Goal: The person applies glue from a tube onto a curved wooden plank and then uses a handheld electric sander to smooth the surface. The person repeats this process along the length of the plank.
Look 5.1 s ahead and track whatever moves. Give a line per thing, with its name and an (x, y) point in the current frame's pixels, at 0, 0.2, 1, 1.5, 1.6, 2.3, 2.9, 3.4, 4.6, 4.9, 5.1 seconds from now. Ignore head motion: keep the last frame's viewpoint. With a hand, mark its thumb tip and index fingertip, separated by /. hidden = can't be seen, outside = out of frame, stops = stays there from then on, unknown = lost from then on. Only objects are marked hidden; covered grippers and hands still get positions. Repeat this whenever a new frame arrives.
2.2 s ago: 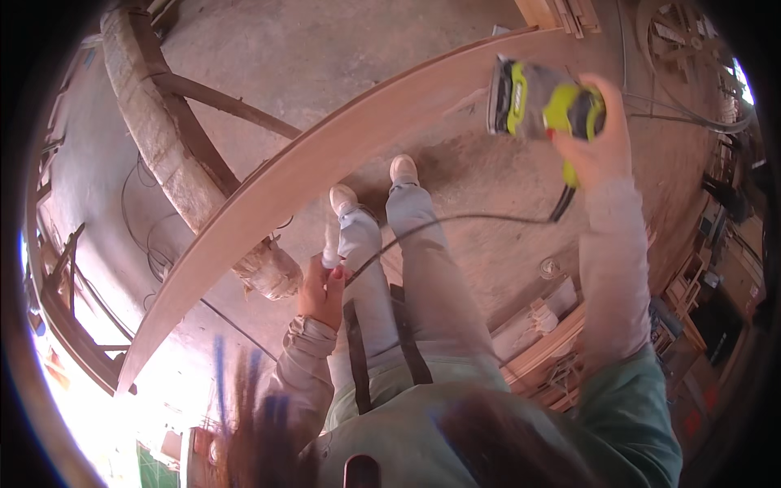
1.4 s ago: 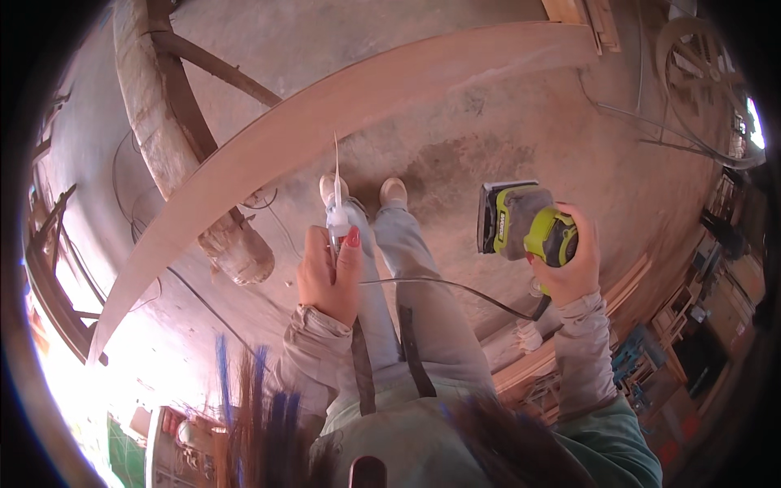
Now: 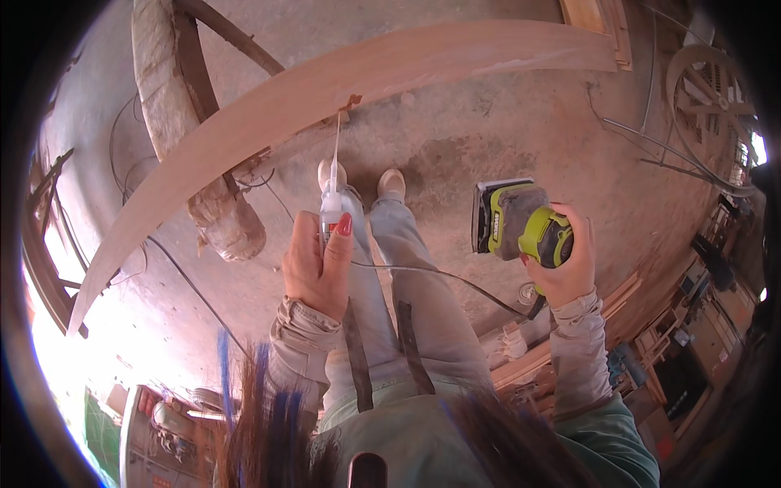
white glue bottle with long nozzle: (331, 212) (330, 213) (334, 207) (338, 199) (337, 197) (352, 194) (348, 190) (341, 203) (376, 169) (369, 176) (364, 181)
left hand: (343, 223)/(328, 244) (342, 223)/(328, 245) (347, 215)/(329, 235) (350, 208)/(330, 231) (350, 206)/(331, 229) (367, 204)/(343, 223) (363, 200)/(338, 223) (355, 211)/(338, 233) (392, 180)/(359, 201) (385, 186)/(355, 206) (378, 191)/(348, 213)

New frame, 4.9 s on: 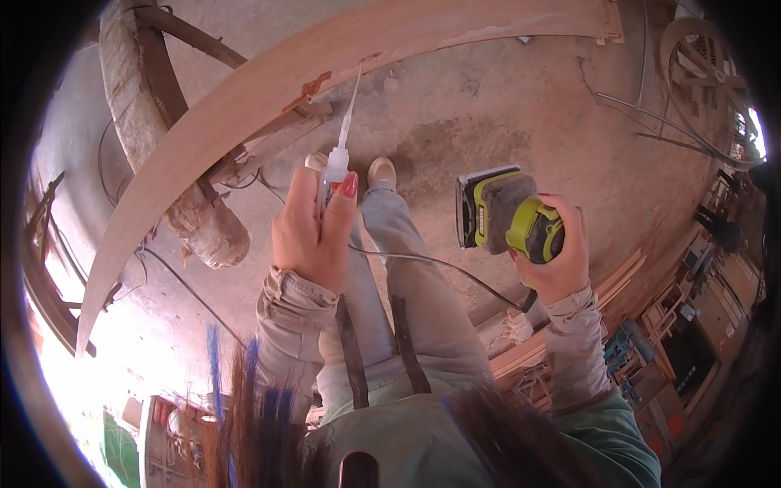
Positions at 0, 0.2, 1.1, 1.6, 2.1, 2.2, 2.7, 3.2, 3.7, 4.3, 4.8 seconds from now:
green and grey electric sander: (508, 213) (507, 213) (508, 213) (507, 214) (509, 213) (510, 213) (509, 213) (509, 215) (510, 217) (496, 54) (296, 110)
white glue bottle with long nozzle: (334, 172) (329, 178) (343, 167) (342, 162) (357, 157) (357, 155) (350, 162) (370, 149) (361, 154) (115, 202) (126, 211)
left hand: (351, 181)/(323, 205) (345, 187)/(317, 213) (360, 178)/(327, 206) (360, 171)/(328, 201) (372, 169)/(340, 194) (374, 167)/(341, 192) (366, 172)/(334, 200) (386, 163)/(356, 183) (378, 164)/(348, 184) (122, 205)/(138, 198) (128, 213)/(147, 198)

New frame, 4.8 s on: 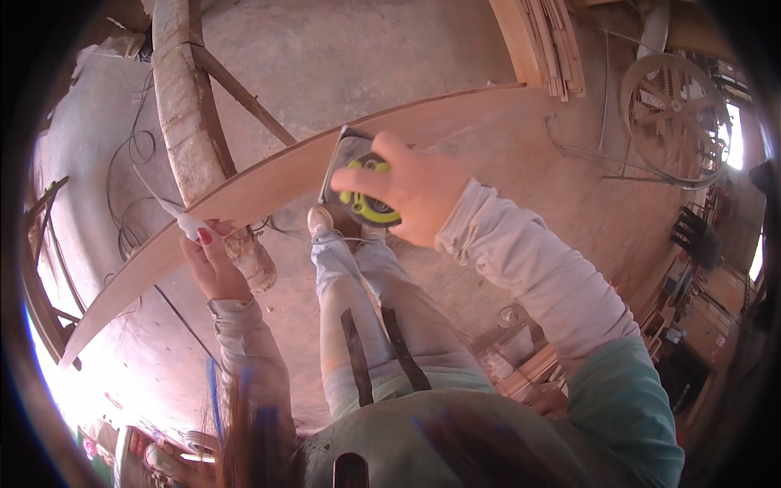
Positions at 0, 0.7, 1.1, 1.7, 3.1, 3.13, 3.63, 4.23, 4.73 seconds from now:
green and grey electric sander: (361, 181) (337, 191) (338, 165) (352, 172) (370, 173) (379, 167) (338, 185) (385, 164) (501, 116)
white glue bottle with long nozzle: (193, 228) (217, 225) (270, 178) (279, 162) (332, 128) (349, 119) (265, 138) (349, 111) (394, 198)
left hand: (199, 229)/(211, 222) (221, 226)/(238, 215) (279, 177)/(280, 171) (288, 161)/(283, 155) (338, 133)/(331, 129) (360, 123)/(348, 121) (280, 141)/(278, 138) (369, 111)/(348, 110) (406, 201)/(389, 198)
right hand: (394, 210)/(347, 182) (362, 211)/(315, 199) (327, 204)/(306, 185) (377, 186)/(314, 172) (420, 171)/(363, 141) (432, 166)/(377, 133) (373, 179)/(313, 152) (435, 163)/(380, 128) (530, 129)/(510, 83)

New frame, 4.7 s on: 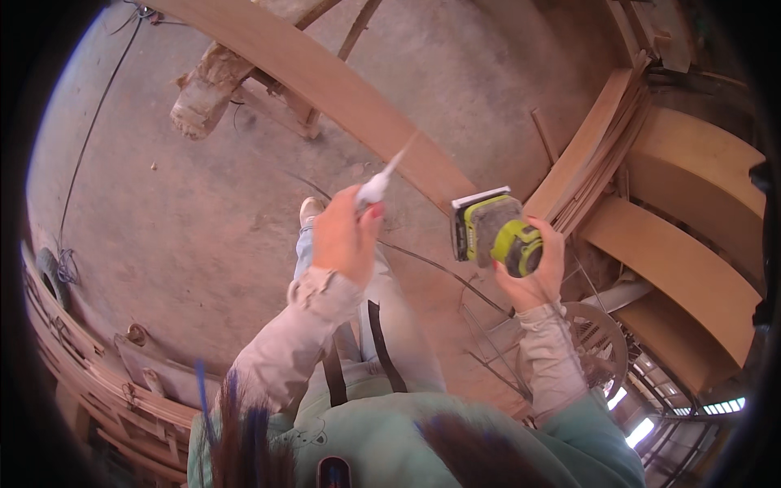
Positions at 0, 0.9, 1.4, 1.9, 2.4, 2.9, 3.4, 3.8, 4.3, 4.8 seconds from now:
white glue bottle with long nozzle: (370, 195) (323, 206) (326, 206) (311, 205) (332, 211) (333, 210) (345, 218) (342, 219) (348, 221) (331, 214)
left hand: (376, 208)/(366, 191) (334, 212)/(315, 220) (335, 212)/(314, 222) (321, 212)/(299, 223) (338, 216)/(316, 229) (340, 215)/(317, 228) (351, 224)/(327, 234) (350, 228)/(328, 232) (354, 227)/(328, 237) (338, 224)/(318, 232)
right hand: (501, 259)/(529, 219) (497, 269)/(530, 225) (494, 271)/(530, 226) (491, 271)/(526, 225) (493, 271)/(525, 226) (491, 273)/(525, 228) (492, 277)/(529, 233) stops

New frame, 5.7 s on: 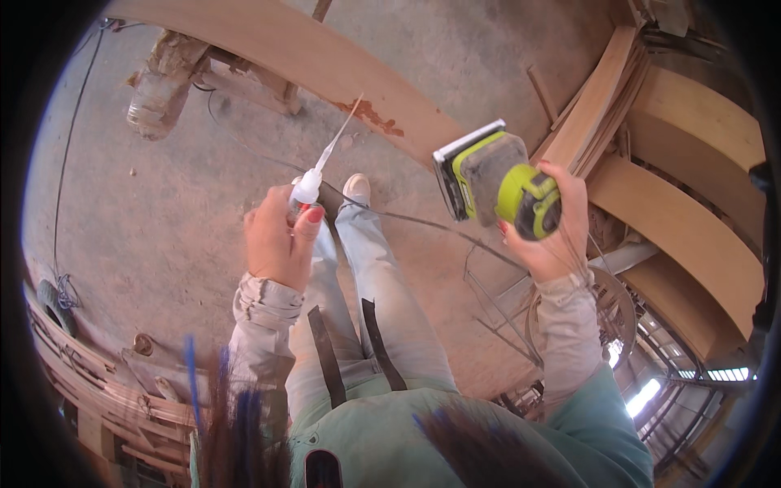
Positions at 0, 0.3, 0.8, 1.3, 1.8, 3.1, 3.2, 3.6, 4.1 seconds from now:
green and grey electric sander: (495, 178) (458, 134) (380, 74) (460, 164) (341, 73) (405, 138) (415, 146) (375, 119) (387, 108)
white glue bottle with long nozzle: (305, 194) (298, 135) outside (535, 135) outside (443, 42) (486, 75) outside outside
left hand: (319, 207)/(302, 200) (319, 151)/(307, 144) outside (538, 152)/(517, 129) outside (470, 64)/(434, 60) (505, 100)/(472, 85) (407, 17)/(376, 22) (413, 1)/(383, 22)
right hand: (511, 219)/(541, 165) (483, 180)/(489, 110) (363, 116)/(342, 52) (473, 199)/(477, 146) (329, 126)/(322, 43) (410, 176)/(403, 109) (435, 190)/(434, 119) (377, 145)/(373, 70) (367, 153)/(369, 68)

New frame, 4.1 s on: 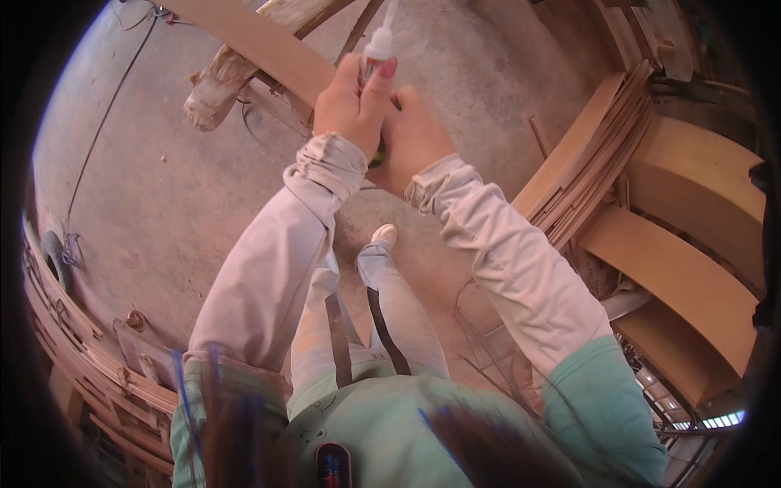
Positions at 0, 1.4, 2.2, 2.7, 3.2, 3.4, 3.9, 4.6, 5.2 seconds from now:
green and grey electric sander: (375, 134) (364, 127) (339, 116) (352, 110) (432, 194) (436, 191) (315, 72) (475, 234) (483, 230)
white glue bottle with long nozzle: (377, 54) (359, 46) (331, 33) (341, 27) (475, 149) (487, 148) (300, 23) (461, 179) (298, 193)
left hand: (391, 64)/(378, 75) (374, 51)/(367, 71) (341, 36)/(331, 58) (352, 31)/(352, 55) (477, 164)/(462, 162) (486, 165)/(471, 164) (323, 0)/(333, 12) (460, 190)/(454, 176) (306, 198)/(297, 196)
right hand: (360, 165)/(368, 106) (355, 152)/(356, 93) (330, 140)/(331, 79) (342, 136)/(345, 75) (435, 236)/(450, 182) (443, 226)/(460, 177) (326, 85)/(319, 32) (481, 268)/(499, 229) (488, 263)/(521, 229)

